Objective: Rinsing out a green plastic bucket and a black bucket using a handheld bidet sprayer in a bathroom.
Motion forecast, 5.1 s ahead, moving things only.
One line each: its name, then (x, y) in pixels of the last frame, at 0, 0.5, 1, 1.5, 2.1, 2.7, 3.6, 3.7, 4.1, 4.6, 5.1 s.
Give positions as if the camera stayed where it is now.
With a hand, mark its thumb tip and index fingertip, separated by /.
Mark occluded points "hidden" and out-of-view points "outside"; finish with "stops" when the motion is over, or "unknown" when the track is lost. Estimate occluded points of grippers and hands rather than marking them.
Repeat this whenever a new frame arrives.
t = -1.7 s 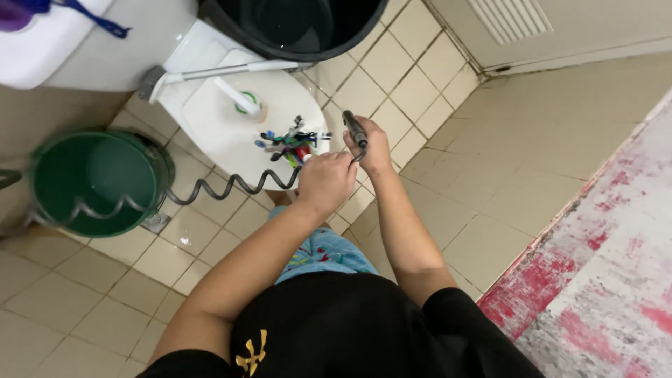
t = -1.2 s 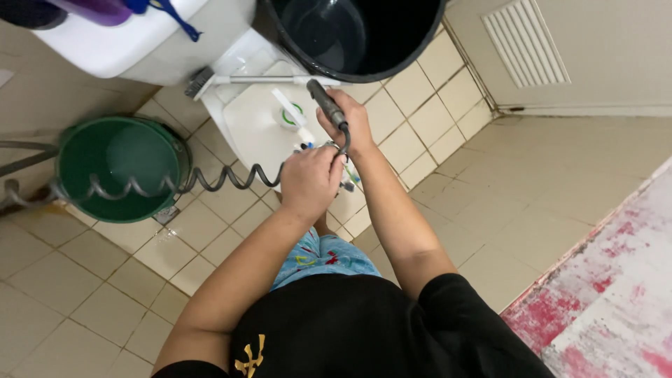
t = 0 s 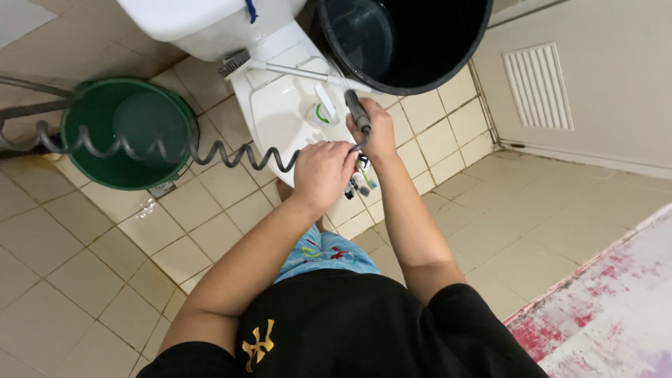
gray handheld bidet sprayer: (358, 111) (398, 161) (418, 180) (422, 181) (408, 159) (399, 138) (383, 127) (381, 124) (380, 130) (378, 121) (384, 92)
large black bucket: (403, 36) (403, 36) (403, 36) (403, 36) (403, 36) (403, 36) (381, 34) (381, 33) (402, 42) (441, 87) (453, 150)
left hand: (355, 154)/(347, 155) (389, 193)/(379, 193) (402, 210)/(393, 206) (402, 213)/(396, 208) (408, 188)/(402, 164) (384, 155)/(379, 152) (375, 138)/(366, 147) (374, 140)/(364, 147) (373, 143)/(360, 150) (368, 132)/(355, 140) (376, 109)/(363, 115)
right hand: (348, 115)/(356, 101) (388, 162)/(398, 153) (405, 179)/(416, 174) (409, 180)/(422, 173) (400, 172)/(409, 148) (395, 151)/(397, 129) (415, 82)/(405, 84) (418, 81)/(405, 79) (449, 96)/(439, 94) (475, 151)/(466, 148) (469, 213)/(459, 207)

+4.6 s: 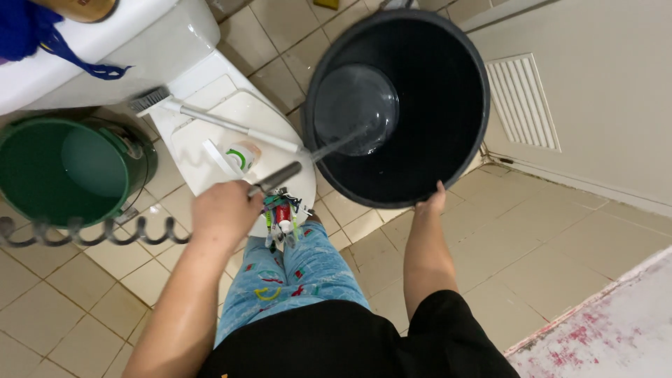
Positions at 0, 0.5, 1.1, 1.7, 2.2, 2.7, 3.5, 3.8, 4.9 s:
gray handheld bidet sprayer: (276, 178) (280, 146) (305, 128) (327, 122) (347, 138) (356, 144) (328, 128) (335, 124) (352, 142)
large black bucket: (397, 109) (416, 176) (423, 179) stops
left hand: (260, 194)/(248, 201) (268, 168)/(255, 173) (295, 156)/(285, 139) (323, 172)/(317, 148) (352, 185)/(355, 162) (360, 195)/(366, 170) (346, 184)/(350, 159) (352, 183)/(356, 162) (359, 191)/(363, 171)
right hand: (439, 179)/(432, 174) (438, 243)/(429, 235) (395, 202)/(403, 195) (319, 142)/(325, 120) (341, 142)/(355, 127) (349, 146)/(363, 133) (322, 132)/(333, 116) (329, 127)/(341, 111) (343, 144)/(355, 130)

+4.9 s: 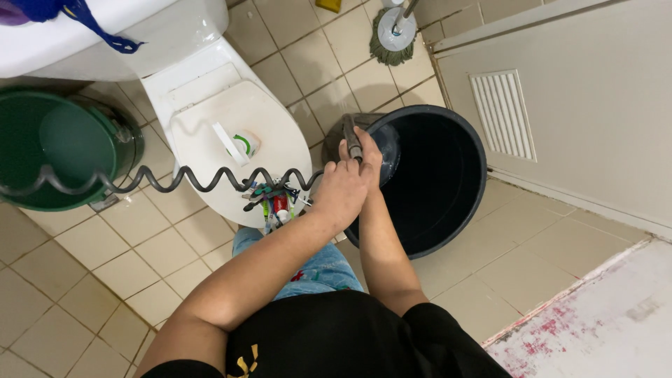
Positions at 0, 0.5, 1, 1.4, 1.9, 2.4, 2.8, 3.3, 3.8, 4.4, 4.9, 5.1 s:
gray handheld bidet sprayer: (352, 138) (356, 128) (337, 120) (327, 114) (323, 106) (320, 107) (338, 110) (343, 132) (331, 142) (340, 134) (325, 127) (323, 124)
left hand: (357, 184)/(362, 166) (357, 181)/(363, 160) (347, 176)/(352, 158) (341, 172)/(346, 151) (338, 166)/(341, 144) (340, 166)/(343, 144) (344, 168)/(347, 148) (353, 179)/(353, 159) (349, 184)/(351, 164) (350, 184)/(353, 164) (346, 178)/(347, 158) (344, 176)/(346, 157)
right hand: (342, 140)/(355, 127) (348, 131)/(362, 118) (328, 125)/(340, 109) (319, 121)/(330, 104) (313, 113)/(325, 94) (314, 114)/(324, 94) (331, 116)/(345, 99) (340, 144)/(348, 129) (324, 145)/(333, 134) (333, 138)/(345, 122) (319, 134)/(329, 117) (318, 131)/(328, 114)

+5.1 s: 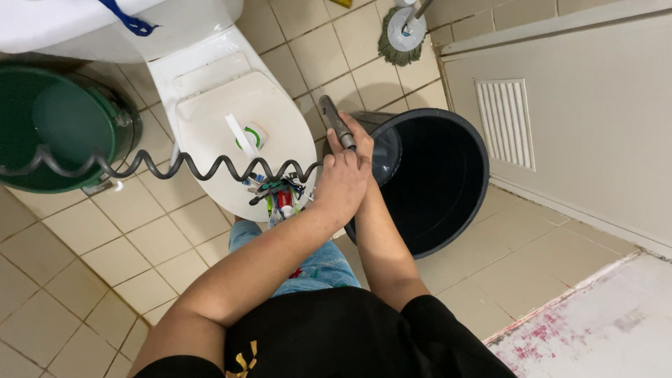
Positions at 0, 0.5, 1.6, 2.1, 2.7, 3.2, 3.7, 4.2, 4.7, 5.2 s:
gray handheld bidet sprayer: (337, 123) (348, 131) (337, 118) (366, 130) (367, 122) (364, 117) (354, 118) (357, 116) (366, 116) (380, 127)
left hand: (356, 176)/(359, 157) (353, 175)/(356, 157) (348, 181)/(352, 158) (363, 186)/(366, 169) (366, 184)/(370, 163) (364, 179)/(368, 158) (359, 182)/(363, 161) (361, 180)/(365, 158) (364, 179)/(369, 158) (372, 186)/(378, 167)
right hand: (330, 129)/(342, 112) (338, 135)/(351, 120) (329, 126)/(340, 107) (356, 134)/(368, 120) (357, 127)/(370, 111) (354, 123)/(367, 105) (346, 125)/(357, 107) (349, 124)/(360, 106) (355, 122)/(370, 104) (368, 132)/(385, 117)

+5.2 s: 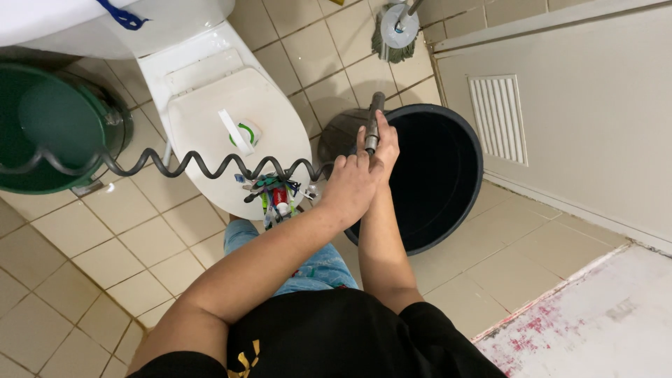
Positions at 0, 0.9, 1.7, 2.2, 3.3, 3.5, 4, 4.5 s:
gray handheld bidet sprayer: (374, 122) (365, 120) (345, 121) (337, 119) (342, 116) (345, 120) (342, 134) (330, 126)
left hand: (367, 180)/(372, 161) (364, 181)/(369, 160) (357, 181)/(359, 159) (353, 179)/(355, 157) (357, 174)/(357, 153) (357, 175)/(358, 153) (354, 180)/(356, 157) (342, 181)/(343, 161)
right hand: (362, 127)/(379, 112) (356, 126)/(369, 109) (336, 129)/(347, 109) (329, 129)/(338, 109) (331, 125)/(343, 106) (337, 124)/(351, 108) (339, 146)/(347, 129) (322, 132)/(334, 115)

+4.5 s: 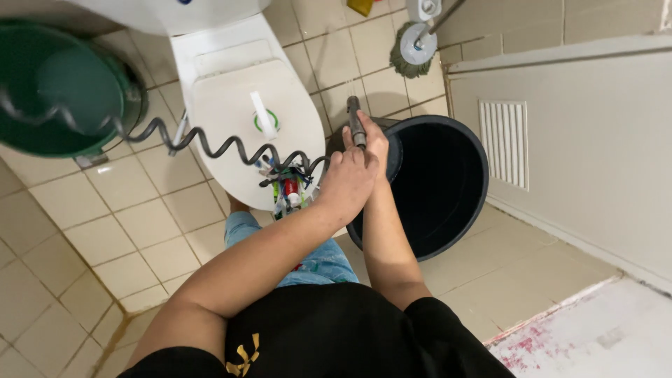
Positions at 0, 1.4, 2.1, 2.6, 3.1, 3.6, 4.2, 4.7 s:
gray handheld bidet sprayer: (356, 121) (176, 242) (116, 334) (92, 366) outside outside outside outside
left hand: (362, 174)/(365, 155) (224, 309)/(220, 304) (227, 328)/(229, 325) stops
right hand: (346, 126)/(359, 111) (173, 249)/(169, 237) (128, 339)/(111, 332) (102, 371)/(86, 364) outside outside outside outside

